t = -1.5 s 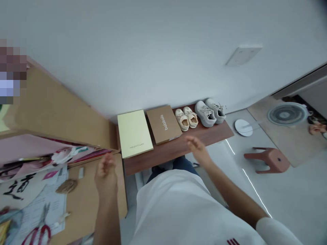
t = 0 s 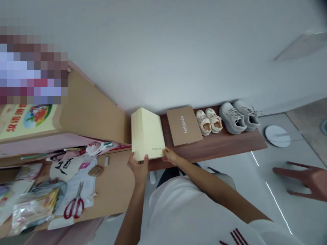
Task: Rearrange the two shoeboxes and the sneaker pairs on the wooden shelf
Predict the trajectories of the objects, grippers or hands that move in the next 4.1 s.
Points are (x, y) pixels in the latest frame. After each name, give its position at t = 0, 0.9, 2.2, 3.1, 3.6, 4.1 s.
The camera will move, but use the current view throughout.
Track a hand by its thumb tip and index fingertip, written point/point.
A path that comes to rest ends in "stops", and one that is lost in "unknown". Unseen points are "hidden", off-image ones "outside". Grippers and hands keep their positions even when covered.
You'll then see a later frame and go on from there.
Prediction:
pale yellow shoebox: (147, 134) (153, 132) stops
small cream sneaker: (203, 122) (203, 122) (204, 119) (209, 124) stops
small cream sneaker: (214, 120) (214, 120) (214, 118) (222, 120) stops
white and grey sneaker: (232, 118) (232, 118) (232, 118) (232, 118) (241, 117) (239, 121)
white and grey sneaker: (246, 114) (246, 114) (246, 114) (249, 110) (260, 114) hidden
left hand: (148, 156)/(132, 153) (177, 144)/(174, 140) (213, 139)/(210, 131) (223, 137)/(218, 131) (238, 127)/(239, 128) (239, 139)/(233, 137)
right hand: (163, 149)/(160, 150) (197, 136)/(198, 136) (217, 131)/(214, 127) (253, 124)/(251, 123) (265, 123)/(262, 126) unknown

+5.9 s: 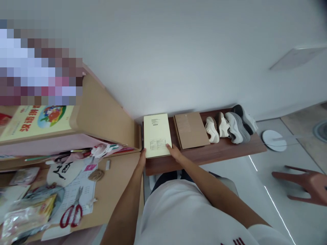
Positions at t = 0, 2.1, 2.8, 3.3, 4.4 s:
left hand: (146, 147)/(150, 147) (150, 153)/(150, 155) (146, 155)/(144, 156) (148, 156)/(146, 155) unknown

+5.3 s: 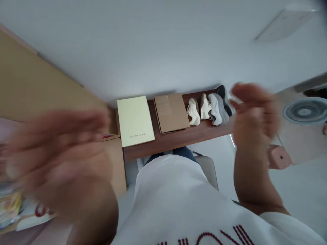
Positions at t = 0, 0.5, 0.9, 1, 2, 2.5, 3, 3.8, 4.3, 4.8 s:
brown balabala shoebox: (171, 112) (171, 112) (170, 113) (170, 113) (164, 110) (166, 110) (172, 109) (167, 113) stops
right hand: (225, 110)/(220, 99) (187, 117)/(186, 114) (181, 119)/(182, 115) (181, 118)/(182, 115) (179, 117)/(179, 114) unknown

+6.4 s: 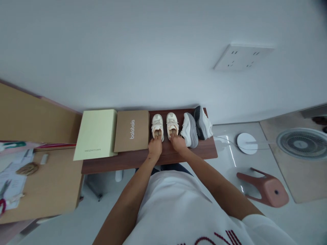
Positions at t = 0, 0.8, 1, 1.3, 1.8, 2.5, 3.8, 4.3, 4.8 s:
pale yellow shoebox: (96, 134) (96, 134) (96, 134) (96, 134) (96, 134) (96, 134) (98, 134) (79, 141) (95, 137)
white and grey sneaker: (190, 130) (190, 129) (190, 130) (194, 128) (192, 121) (193, 124) (176, 130) stops
white and grey sneaker: (203, 122) (203, 123) (203, 122) (207, 122) (207, 120) (206, 122) (186, 130) stops
left hand: (159, 141)/(160, 136) (184, 150)/(183, 141) (187, 147)/(186, 144) (188, 145)/(189, 143) (195, 138)/(195, 137) (190, 144)/(193, 137) (76, 153)/(84, 151) (85, 170)/(53, 163) (80, 155)/(80, 152)
right hand: (170, 139)/(171, 138) (206, 137)/(211, 130) (206, 139)/(207, 131) (211, 137)/(211, 133) (207, 137)/(205, 134) (205, 137)/(203, 132) (105, 153)/(110, 152) (87, 152)/(85, 155) (97, 154)/(109, 148)

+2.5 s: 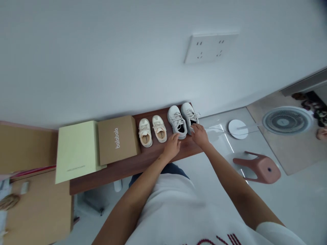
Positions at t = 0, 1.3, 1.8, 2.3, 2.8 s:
pale yellow shoebox: (78, 150) (80, 150) (54, 163) (75, 154) (76, 153)
white and grey sneaker: (177, 122) (160, 131) stops
white and grey sneaker: (190, 117) (168, 130) stops
left hand: (178, 142)/(180, 134) (56, 175)/(67, 172) (67, 193)/(25, 194) (62, 177)/(62, 174) (84, 173)/(83, 164)
right hand: (192, 132)/(190, 127) (90, 169)/(97, 166) (67, 173)/(67, 176) (80, 172)/(94, 162) (119, 159)/(124, 150)

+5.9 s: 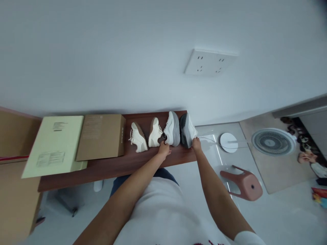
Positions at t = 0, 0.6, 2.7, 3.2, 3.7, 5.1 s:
pale yellow shoebox: (55, 145) (55, 145) (57, 147) (58, 147) (50, 150) hidden
left hand: (169, 144)/(166, 141) (72, 170)/(74, 163) (45, 160)/(49, 155) unknown
right hand: (194, 139)/(193, 137) (112, 167)/(110, 155) (73, 155)/(89, 148) (72, 155)/(85, 150) (65, 156)/(89, 147) unknown

